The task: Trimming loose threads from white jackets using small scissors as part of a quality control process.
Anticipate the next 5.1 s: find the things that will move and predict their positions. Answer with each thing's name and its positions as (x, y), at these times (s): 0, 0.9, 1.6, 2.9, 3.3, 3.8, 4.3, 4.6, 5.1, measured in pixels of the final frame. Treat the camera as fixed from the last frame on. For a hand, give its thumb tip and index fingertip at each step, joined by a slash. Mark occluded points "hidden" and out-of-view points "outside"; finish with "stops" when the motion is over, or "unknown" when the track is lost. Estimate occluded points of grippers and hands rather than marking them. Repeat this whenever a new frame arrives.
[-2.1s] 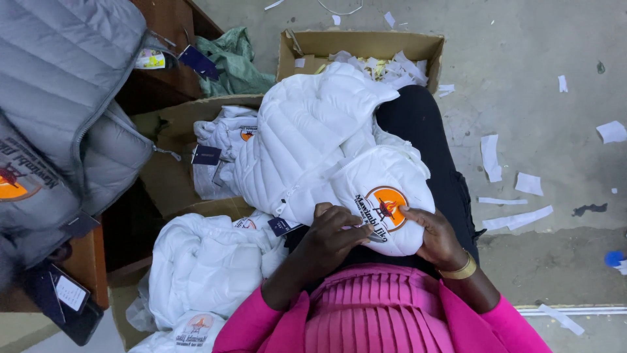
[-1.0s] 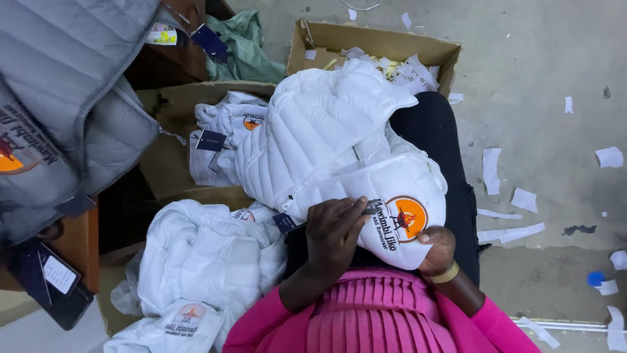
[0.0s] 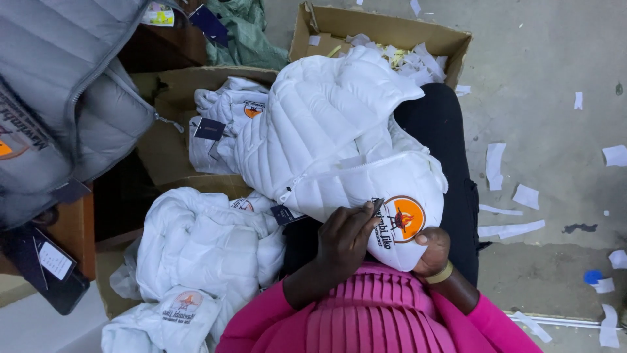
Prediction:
white puffer jacket with orange logo: (341, 155) (343, 156) (344, 158) (351, 153) (344, 154) (346, 149) (337, 144) (324, 155) (337, 152)
small thread scissors: (374, 210) (373, 208) (369, 207) (321, 160) hidden hidden hidden hidden hidden
left hand: (378, 220)/(374, 207) (377, 217)/(372, 208) (370, 215)/(367, 208) (316, 178)/(327, 167) (358, 184)/(367, 180) (366, 185)/(368, 152) (373, 207)/(379, 199) (413, 274)/(408, 270) (373, 203)/(371, 204)
right hand: (427, 237)/(385, 208) (425, 234)/(389, 205) (427, 234)/(391, 205) (433, 232)/(394, 206) (426, 234)/(387, 209) (443, 204)/(400, 186) (373, 230)/(368, 199) (414, 106)/(399, 80) (449, 213)/(410, 216)

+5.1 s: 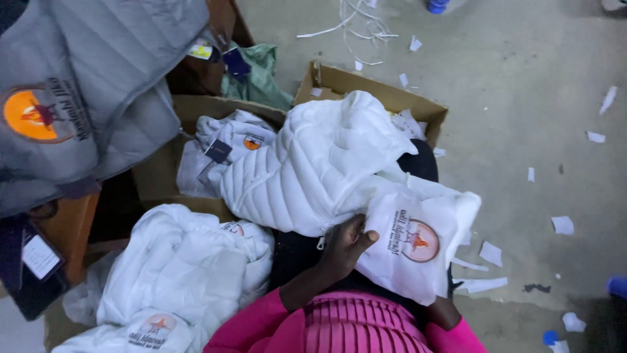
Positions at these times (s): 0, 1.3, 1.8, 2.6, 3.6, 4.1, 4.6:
white puffer jacket with orange logo: (348, 181) (334, 182) (336, 172) (342, 177) (338, 166) (340, 161) (332, 157)
torn white backing piece: hidden hidden (405, 281) (415, 219) (396, 217) (444, 147) (405, 120)
left hand: (374, 231)/(370, 233) (379, 226)/(371, 234) (387, 281)/(394, 274) (397, 227)/(390, 212) (394, 235)/(383, 210) (391, 219)/(390, 220) (391, 219)/(390, 219)
right hand: (445, 238)/(411, 240) (373, 231)/(383, 224) (384, 214)/(394, 205) (401, 235)/(403, 238) (389, 231)/(382, 232) (444, 148)/(442, 147) (408, 138)/(403, 139)

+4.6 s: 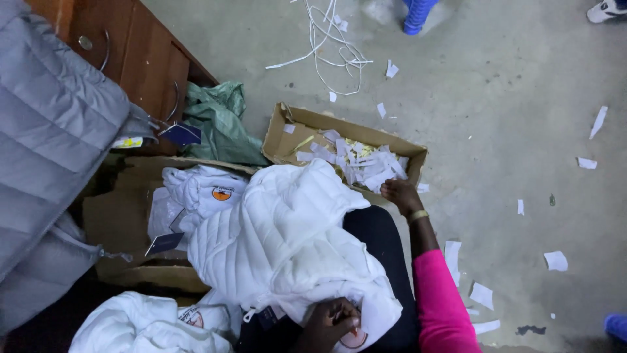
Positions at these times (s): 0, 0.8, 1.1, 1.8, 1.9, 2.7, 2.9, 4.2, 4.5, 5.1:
white puffer jacket with orange logo: (292, 240) (280, 274) (279, 286) (284, 259) (288, 260) (289, 263) (294, 261) (308, 255) (309, 242) (318, 261)
small thread scissors: hidden hidden hidden (267, 311) (272, 319) outside outside (319, 319) (250, 288) outside
left hand: (357, 318)/(356, 318) outside outside (298, 319)/(296, 323) (304, 332)/(303, 337) outside outside (324, 310)/(323, 311) (262, 289)/(253, 283) outside/(369, 351)
right hand: (385, 187)/(381, 186) (347, 327)/(339, 308) outside (386, 324)/(385, 344) (379, 324)/(382, 347) (383, 313)/(380, 333) (388, 314)/(386, 336) (395, 325)/(390, 347) (407, 316)/(402, 336) (424, 344)/outside

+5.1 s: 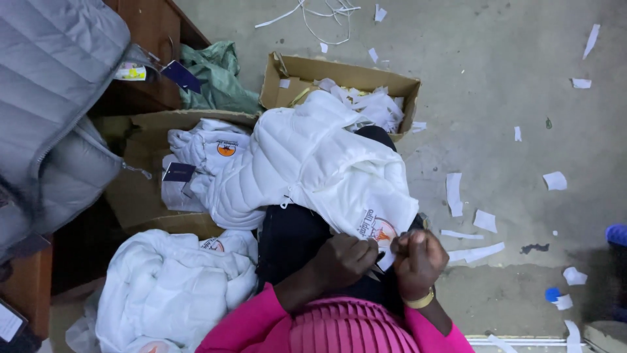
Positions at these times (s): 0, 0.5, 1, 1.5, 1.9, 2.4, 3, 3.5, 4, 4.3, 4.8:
bunch of white backing scraps: hidden hidden hidden hidden (366, 230) (358, 242) (422, 208) hidden hidden hidden hidden
left hand: (375, 248)/(374, 243) (373, 247)/(365, 247) (374, 232)/(375, 232) (369, 229)/(362, 226) (342, 213)/(341, 217) (343, 234)/(354, 219) (342, 247)/(348, 239) (344, 230)/(345, 227) (362, 200)/(355, 186) (361, 201)/(354, 199) (359, 172)/(355, 179)
right hand: (423, 223)/(410, 243) (414, 217)/(396, 230) (393, 216)/(367, 204) (370, 233)/(373, 232) (382, 227)/(372, 222) (364, 241)/(361, 229) (423, 207)/(411, 214) (386, 205)/(392, 195) (386, 199)/(377, 201) (387, 199)/(377, 205) (392, 214)/(382, 216)

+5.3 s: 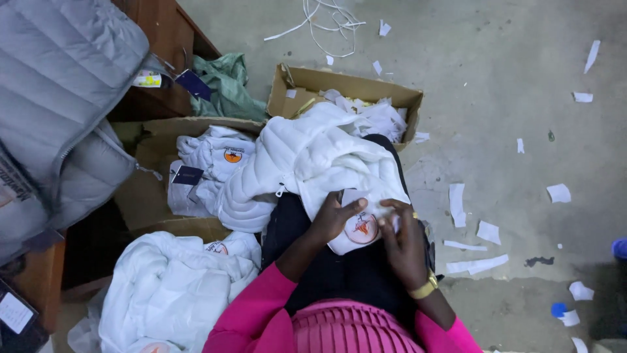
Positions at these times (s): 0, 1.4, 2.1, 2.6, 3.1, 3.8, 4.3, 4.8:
bunch of white backing scraps: (394, 223) (385, 203) (404, 205) (390, 212) (379, 190) (386, 193) hidden hidden
left hand: (367, 203)/(361, 211) (367, 193)/(358, 190) (335, 170)/(338, 174) (349, 186)/(349, 189) (342, 177)/(343, 192) (337, 195)/(336, 188) (339, 194)/(338, 193) (342, 196)/(343, 193)
right hand: (382, 223)/(388, 223) (371, 197)/(370, 189) (397, 195)/(396, 203) (384, 202)/(373, 189) (366, 181)/(362, 188) (371, 181)/(366, 185) (356, 195)/(348, 185) (353, 184)/(353, 188)

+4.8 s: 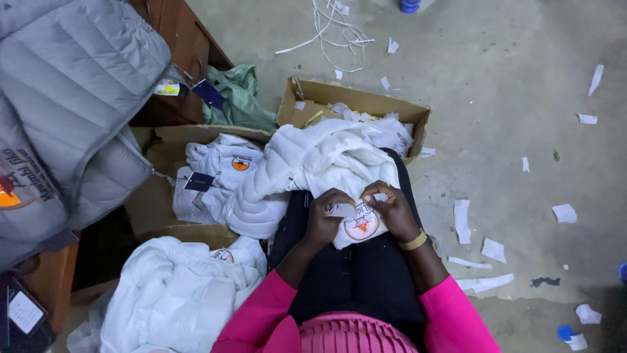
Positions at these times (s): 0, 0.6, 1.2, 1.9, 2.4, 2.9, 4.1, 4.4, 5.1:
small thread scissors: hidden hidden hidden hidden hidden (352, 202) (354, 231) (317, 219) (348, 209)
bunch of white backing scraps: hidden (375, 201) (393, 202) (382, 205) (370, 204) (417, 153) hidden hidden hidden
left hand: (352, 207)/(353, 204) (346, 201)/(346, 194) (357, 203)/(359, 193) (362, 198)/(361, 195) (376, 224)/(367, 184) (365, 212)/(375, 187) (354, 235)/(358, 223) (326, 229)/(333, 210) (354, 207)/(353, 210)
right hand: (364, 196)/(363, 200) (356, 200)/(356, 199) (373, 196)/(377, 202) (367, 199)/(371, 210) (362, 214)/(369, 216) (417, 155)/(417, 157) (359, 213)/(356, 219) (361, 209)/(356, 209) (369, 205)/(368, 207)

